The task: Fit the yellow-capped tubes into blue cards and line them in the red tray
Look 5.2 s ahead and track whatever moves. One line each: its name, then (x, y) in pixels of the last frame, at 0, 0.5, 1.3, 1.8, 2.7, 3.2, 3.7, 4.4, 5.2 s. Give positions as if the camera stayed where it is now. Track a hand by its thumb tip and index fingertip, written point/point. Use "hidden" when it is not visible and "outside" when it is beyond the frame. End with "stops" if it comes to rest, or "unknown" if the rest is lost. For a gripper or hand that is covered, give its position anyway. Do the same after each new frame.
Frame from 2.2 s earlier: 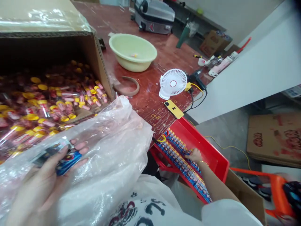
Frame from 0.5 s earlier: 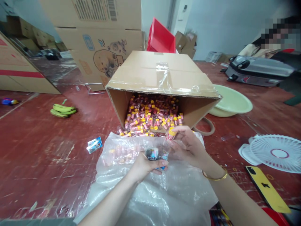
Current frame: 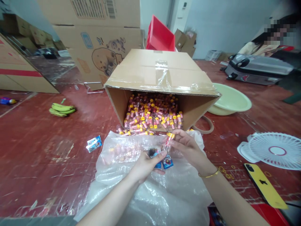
stack of blue cards: (158, 158) (160, 155) (154, 155) (153, 154) (152, 154) (153, 151) (154, 152) (156, 150) (157, 152)
yellow-capped tube: (168, 142) (168, 151) (257, 188) outside hidden hidden hidden hidden hidden
yellow-capped tube: hidden hidden hidden hidden (163, 124) (168, 134) (163, 140) (166, 150) (204, 154)
left hand: (167, 151)/(167, 152) (168, 143)/(173, 147) (167, 154)/(162, 149) unknown
right hand: (170, 141)/(172, 137) (164, 170)/(167, 145) (239, 194)/(258, 185) outside (161, 124)/(162, 122) (170, 136)/(172, 129) (166, 142)/(167, 136) (160, 162)/(167, 144) (195, 163)/(210, 149)

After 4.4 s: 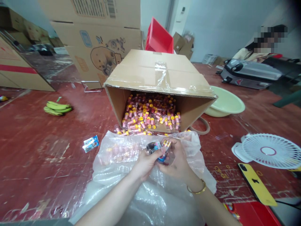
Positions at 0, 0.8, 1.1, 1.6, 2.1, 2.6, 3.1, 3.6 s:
stack of blue cards: (155, 149) (156, 152) (160, 150) (168, 155) (160, 152) (148, 149) (151, 150) (151, 152)
yellow-capped tube: (165, 149) (201, 154) outside outside hidden hidden hidden hidden
yellow-capped tube: hidden hidden hidden hidden hidden (153, 123) (166, 126) (163, 139)
left hand: (167, 148)/(166, 148) (164, 149)/(164, 147) (171, 153)/(163, 149) (173, 156)/(176, 152) (170, 153)/(165, 151) (155, 147)/(156, 146) (161, 152)/(158, 151) (163, 154)/(159, 156)
right hand: (159, 161)/(166, 144) (193, 163)/(207, 150) outside outside unknown

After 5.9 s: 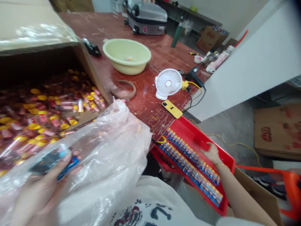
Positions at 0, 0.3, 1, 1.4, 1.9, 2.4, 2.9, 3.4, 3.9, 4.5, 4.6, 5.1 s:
stack of blue cards: (56, 163) (49, 172) (38, 181) (35, 180) (29, 182) (25, 181) (46, 175) (53, 167) (59, 159) (29, 185) (28, 184) (37, 178)
yellow-capped tube: hidden hidden (46, 127) outside (10, 186) (27, 174) (134, 124) (202, 161) (204, 164) hidden hidden hidden
yellow-capped tube: hidden hidden hidden hidden hidden hidden hidden hidden hidden hidden (63, 130) (18, 142)
left hand: (81, 150)/(76, 150) (63, 165)/(66, 161) (38, 173)/(57, 163) (49, 170)/(57, 170) (31, 172)/(59, 154) (36, 173)/(54, 160) (56, 164)/(67, 156) unknown
right hand: (201, 148)/(208, 146) (134, 128)/(134, 123) (50, 130)/(50, 119) (21, 156)/(11, 141) (31, 198)/(34, 163) (57, 182)/(39, 157) (132, 135)/(139, 116) (199, 164)/(205, 158) (201, 159)/(206, 150) unknown

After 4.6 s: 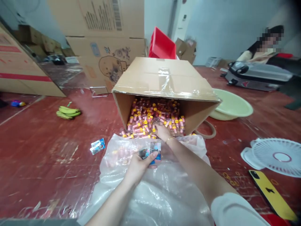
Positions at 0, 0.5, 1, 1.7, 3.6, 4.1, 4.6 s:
stack of blue cards: (151, 152) (156, 152) (155, 154) (160, 149) hidden (163, 159) (162, 156)
yellow-capped tube: (156, 128) (174, 133) (170, 142) (172, 151) outside hidden hidden
left hand: (159, 152)/(158, 153) (166, 156)/(162, 157) (168, 159)/(164, 157) (172, 149)/(172, 148) unknown
right hand: (156, 128)/(154, 126) (177, 130)/(179, 124) (173, 137)/(174, 137) (164, 163)/(173, 145) outside (170, 129)/(168, 123) (168, 126)/(165, 125)

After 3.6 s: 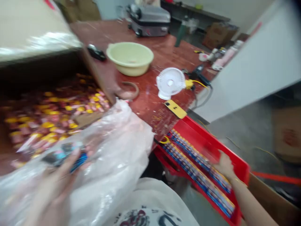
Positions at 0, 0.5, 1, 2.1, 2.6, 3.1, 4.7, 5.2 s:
stack of blue cards: hidden (60, 167) (59, 165) (53, 166) (42, 160) (53, 158) hidden hidden
yellow-capped tube: hidden hidden (75, 115) (33, 155) (49, 159) (63, 153) (205, 139) (215, 171)
right hand: (207, 161)/(217, 151) (86, 118)/(79, 114) (88, 116)/(86, 116) (56, 148)/(64, 138) (73, 171)/(67, 145) (78, 165)/(74, 140) (198, 144)/(206, 136) (215, 173)/(219, 165)

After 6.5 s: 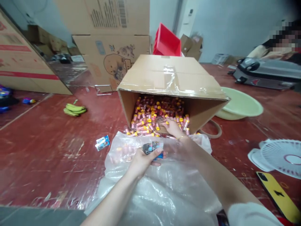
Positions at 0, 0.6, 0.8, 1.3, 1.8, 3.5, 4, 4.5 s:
stack of blue cards: (154, 149) (160, 151) (160, 152) (163, 150) (162, 150) (183, 159) (159, 155) (157, 150)
yellow-capped tube: (164, 123) (173, 140) (171, 144) (174, 150) (173, 150) hidden hidden hidden
left hand: (163, 148)/(164, 150) (173, 156)/(168, 158) (173, 151)/(172, 151) (175, 147)/(177, 150) (176, 149)/(176, 152) (195, 161)/(187, 156) (171, 155)/(168, 156) (167, 152)/(163, 154)
right hand: (161, 122)/(162, 122) (176, 138)/(178, 136) (174, 141)/(175, 140) (166, 161)/(174, 144) (166, 162)/(175, 145) outside (153, 123)/(157, 123) (158, 122)/(159, 123)

